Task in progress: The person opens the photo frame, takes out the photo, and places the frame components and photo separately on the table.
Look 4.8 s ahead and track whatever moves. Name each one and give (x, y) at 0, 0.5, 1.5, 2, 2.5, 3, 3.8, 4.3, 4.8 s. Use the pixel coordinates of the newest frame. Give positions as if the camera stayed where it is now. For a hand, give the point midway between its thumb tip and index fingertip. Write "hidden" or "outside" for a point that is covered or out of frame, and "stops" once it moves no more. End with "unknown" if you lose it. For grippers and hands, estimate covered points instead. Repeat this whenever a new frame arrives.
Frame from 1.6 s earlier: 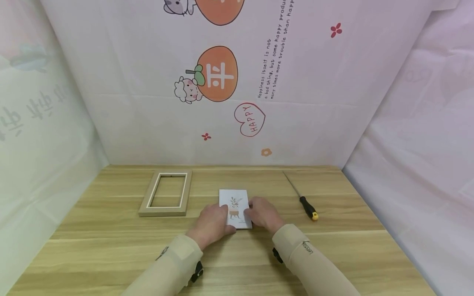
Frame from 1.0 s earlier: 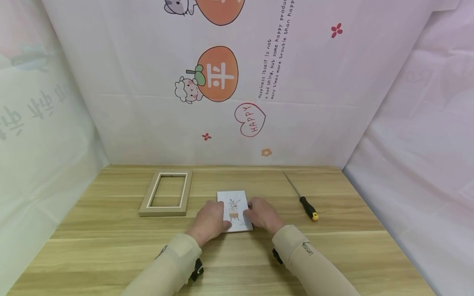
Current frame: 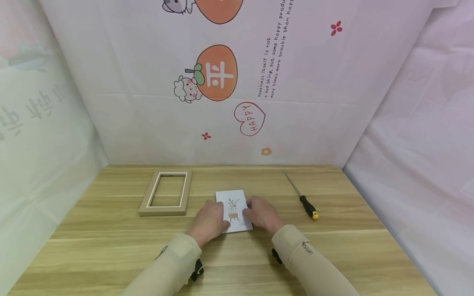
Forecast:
white photo card with a deer drawing: (233, 211) (234, 211) (234, 210) (235, 210) (237, 211) (240, 210) (250, 207) (255, 206) (262, 202)
left hand: (229, 220) (230, 220) (230, 220) (230, 220) (235, 228) (233, 228) stops
right hand: (251, 208) (249, 207) (250, 202) (251, 203) (250, 204) (257, 203) (267, 198) (272, 197) (278, 192)

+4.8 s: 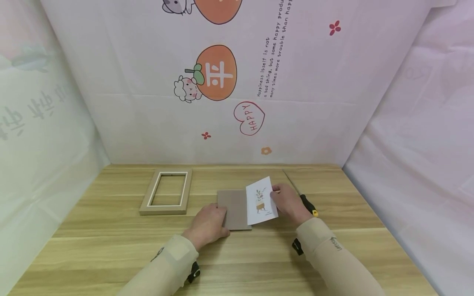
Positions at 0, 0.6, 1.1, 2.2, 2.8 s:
white photo card with a deer drawing: (261, 201) (256, 194) (240, 203) (234, 209) (235, 210)
right hand: (278, 191) (273, 185) (255, 194) (253, 202) (252, 208)

